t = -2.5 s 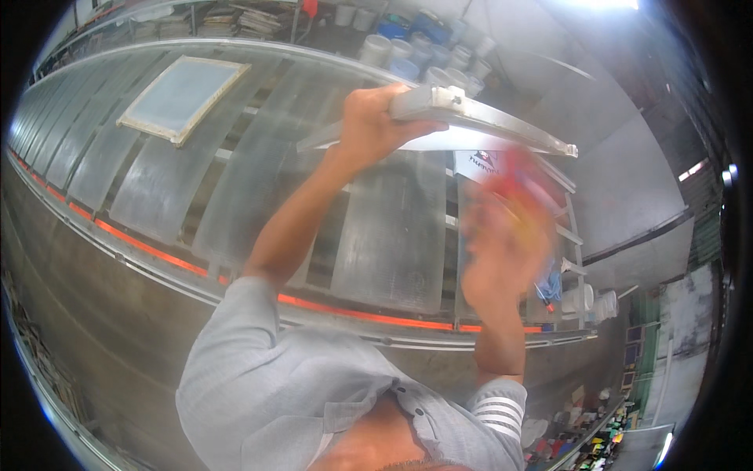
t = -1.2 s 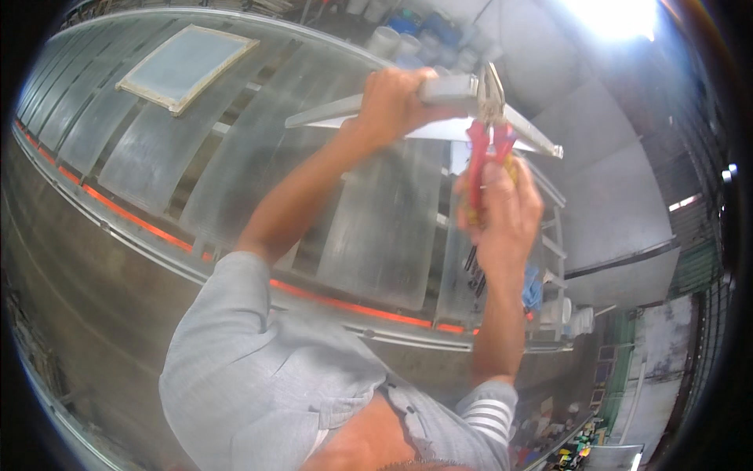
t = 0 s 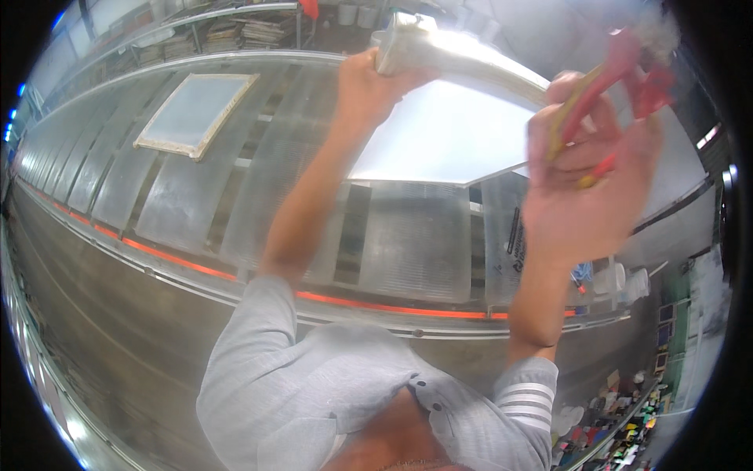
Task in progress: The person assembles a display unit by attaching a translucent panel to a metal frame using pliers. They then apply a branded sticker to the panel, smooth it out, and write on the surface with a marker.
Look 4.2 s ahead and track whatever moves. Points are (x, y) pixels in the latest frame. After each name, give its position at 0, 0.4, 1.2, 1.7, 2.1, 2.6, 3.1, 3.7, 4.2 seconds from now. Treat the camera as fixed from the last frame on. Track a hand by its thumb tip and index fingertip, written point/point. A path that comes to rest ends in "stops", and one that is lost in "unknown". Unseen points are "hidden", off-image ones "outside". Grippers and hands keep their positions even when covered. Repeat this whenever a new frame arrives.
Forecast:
aluminium frame with translucent screen: (445, 130) (452, 125) (431, 121) (447, 117) (440, 128) (445, 147) (382, 198) (396, 208) (410, 208)
red and yellow pliers: (624, 82) (563, 120) (470, 105) (446, 135) (531, 172) (596, 244) (560, 242) (524, 241) (512, 255)
left hand: (431, 76)/(414, 68) (446, 100)/(434, 76) (436, 92)/(421, 69) (397, 84)/(388, 62) (365, 71)/(354, 64) (348, 101)/(333, 83) (202, 215)/(305, 178) (282, 215)/(301, 205) (295, 231)/(310, 211)
right hand: (612, 100)/(577, 52) (566, 138)/(544, 118) (486, 142)/(485, 115) (449, 201)/(468, 143) (530, 207)/(528, 168) (598, 234)/(593, 233) (524, 243)/(510, 243) (511, 255)/(502, 239) (499, 268)/(499, 261)

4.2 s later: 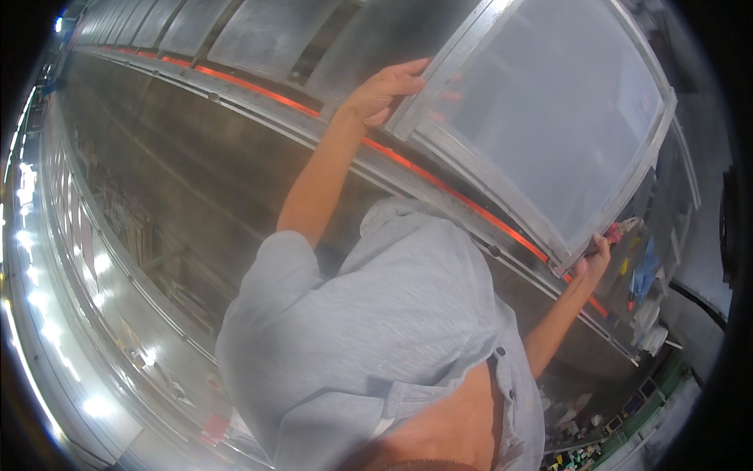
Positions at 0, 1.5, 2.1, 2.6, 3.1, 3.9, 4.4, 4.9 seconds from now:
aluminium frame with translucent screen: (559, 120) (590, 105) (582, 94) (581, 96) (586, 103) (563, 69) (546, 125) (527, 153)
red and yellow pliers: (614, 233) (619, 193) (683, 259) (694, 256) (689, 266) (571, 201) (595, 222) (556, 240)
left hand: (426, 81)/(447, 65) (655, 109)/(630, 96) (678, 122)/(653, 106) (695, 131)/(671, 111) (699, 139)/(677, 119) outside/(537, 12) (472, 94)/(466, 80) (453, 136)/(446, 125)
right hand: (597, 237)/(600, 229) (604, 196)/(614, 186) (669, 261)/(691, 243) (689, 258)/(696, 249) (691, 269)/(703, 255) (555, 189)/(557, 188) (577, 219)/(585, 221) (545, 242)/(555, 242)

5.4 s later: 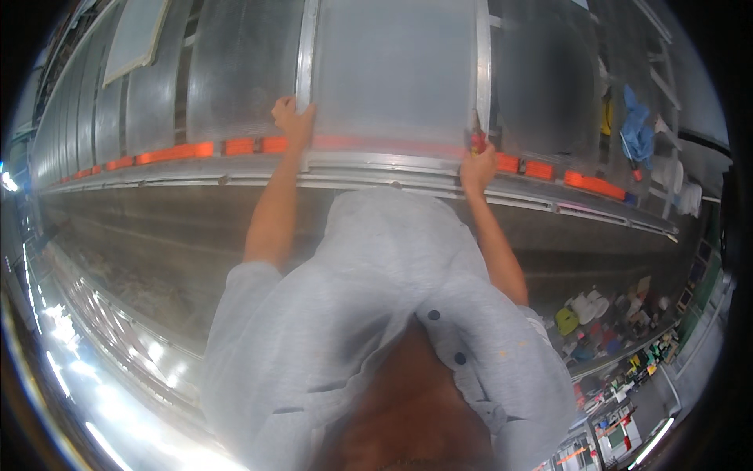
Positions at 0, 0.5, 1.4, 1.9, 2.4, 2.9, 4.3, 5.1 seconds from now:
red and yellow pliers: (478, 138) (489, 120) (500, 120) (503, 119) (497, 123) (522, 194) (624, 173) (637, 178)
left hand: (313, 106)/(296, 98) (316, 132)/(308, 126) (320, 127)/(314, 121) (324, 125)/(316, 119) (310, 115)/(314, 115) (311, 116)/(313, 121) (357, 251)/(356, 255) (375, 255)/(374, 258)
right hand: (471, 149)/(485, 141) (473, 128)/(492, 123) (478, 126)/(495, 121) (481, 124)/(497, 119) (482, 115)/(499, 117) (505, 177)/(510, 183) (606, 163)/(613, 175) (586, 88)/(584, 87)

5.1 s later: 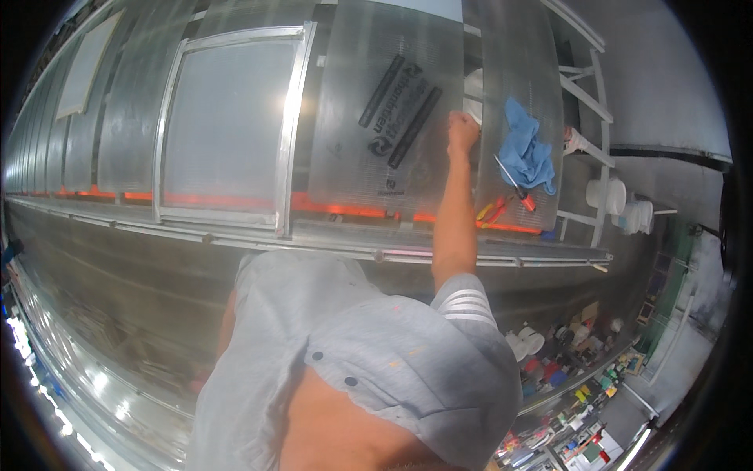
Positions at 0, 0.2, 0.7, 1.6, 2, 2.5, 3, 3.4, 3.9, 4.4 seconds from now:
clear film with black thanhtien logo: (407, 120) (408, 120) (405, 125) (403, 121) (400, 120) (414, 124) (371, 131) (398, 123) (476, 109) (524, 190)
clear film with black thanhtien logo: (389, 95) (389, 95) (389, 95) (389, 95) (389, 95) (389, 95) (389, 95) (340, 129) (345, 137) (362, 93)
left hand: (236, 300)/(239, 303) (241, 307)/(245, 310) (244, 303)/(248, 305) (247, 282)/(250, 283) (245, 277)/(248, 278) (248, 265)/(249, 266) (333, 99)/(320, 78) (312, 59)/(324, 69) (339, 79)/(332, 91) (321, 58)/(319, 66)
right hand: (452, 113)/(451, 112) (453, 99)/(455, 97) (450, 99)/(452, 99) (457, 98)/(456, 99) (461, 111)/(462, 111) (475, 106)/(466, 98) (452, 105)/(435, 87) (473, 117)/(463, 99) (531, 142)/(527, 128) (576, 235)/(576, 214)

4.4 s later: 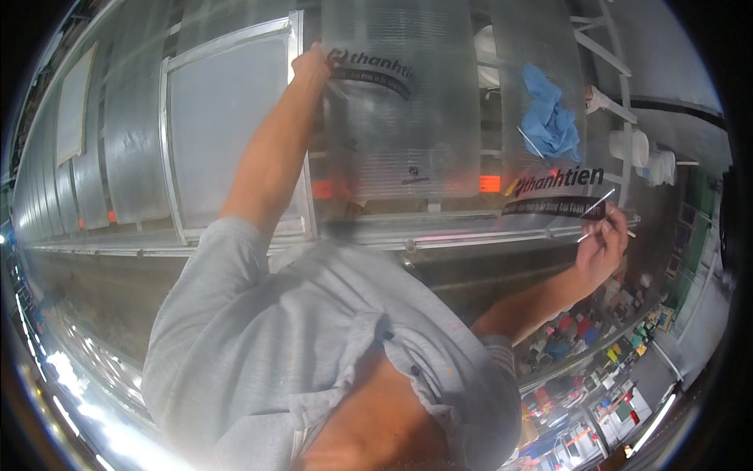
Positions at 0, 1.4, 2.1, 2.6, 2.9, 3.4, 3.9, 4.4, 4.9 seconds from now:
clear film with black thanhtien logo: (558, 191) (526, 267) (254, 225) (231, 164) (248, 165) (245, 169) stops
clear film with black thanhtien logo: (371, 71) (401, 94) (413, 100) stops
left hand: (319, 42)/(319, 50) (354, 69)/(350, 78) (276, 167)/(316, 178) (155, 184)/(186, 165) (192, 176)/(202, 167) (214, 203)/(204, 190) (239, 224)/(225, 202) stops
right hand: (607, 224)/(607, 202) (556, 308)/(562, 292) (300, 267)/(285, 245) (305, 178)/(307, 168) (304, 178)/(305, 177) (304, 185)/(309, 183) stops

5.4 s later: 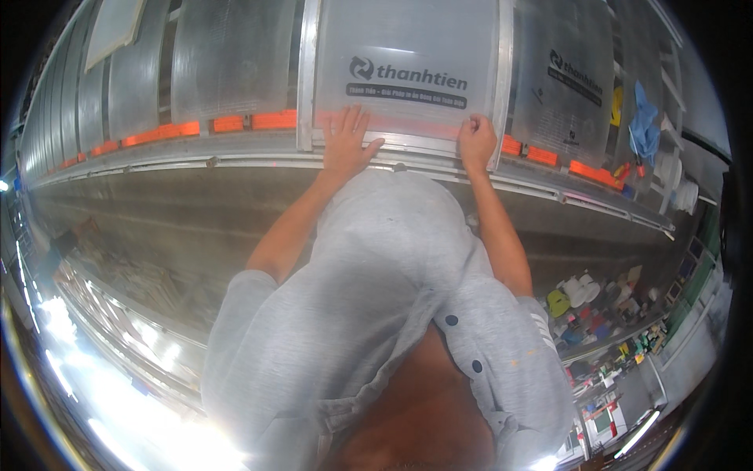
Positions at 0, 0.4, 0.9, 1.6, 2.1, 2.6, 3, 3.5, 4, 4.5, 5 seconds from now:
clear film with black thanhtien logo: (407, 84) (406, 83) (406, 84) (408, 81) (408, 95) (412, 107) (409, 111) (410, 109) (407, 109) (411, 109) (411, 104)
left hand: (381, 140)/(367, 113) (381, 141)/(366, 113) (381, 141)/(366, 113) (382, 140)/(368, 113) (378, 159)/(368, 124) (381, 168)/(367, 132) (376, 169)/(361, 135) (374, 172)/(360, 135) (377, 168)/(358, 138) (382, 173)/(366, 135) (377, 167)/(364, 132)
right hand: (468, 121)/(473, 117) (468, 121)/(472, 117) (468, 120)/(472, 117) (469, 120)/(473, 116) (471, 133)/(475, 127) (477, 138)/(482, 134) (477, 141)/(483, 137) (476, 140)/(485, 131) (474, 139)/(483, 128) stops

